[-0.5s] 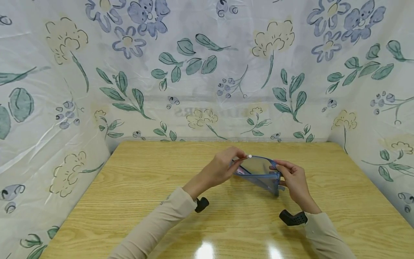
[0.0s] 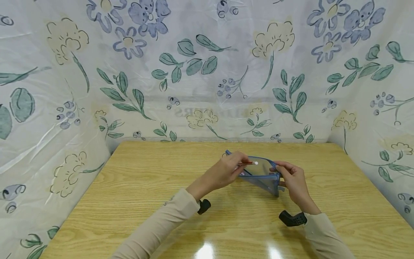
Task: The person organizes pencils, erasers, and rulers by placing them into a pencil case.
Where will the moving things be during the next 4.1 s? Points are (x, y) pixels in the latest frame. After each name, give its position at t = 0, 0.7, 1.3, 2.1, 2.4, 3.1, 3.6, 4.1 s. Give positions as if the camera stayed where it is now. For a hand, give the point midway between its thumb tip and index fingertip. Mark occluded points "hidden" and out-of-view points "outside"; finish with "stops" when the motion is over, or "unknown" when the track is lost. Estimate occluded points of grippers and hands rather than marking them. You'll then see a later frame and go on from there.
red pencil with white eraser tip: (243, 163) (249, 171) (251, 172) (256, 172) (257, 174) (261, 175) hidden hidden
left hand: (237, 165) (240, 171) (241, 170) (243, 171) (243, 172) (244, 172) (243, 174) (241, 175)

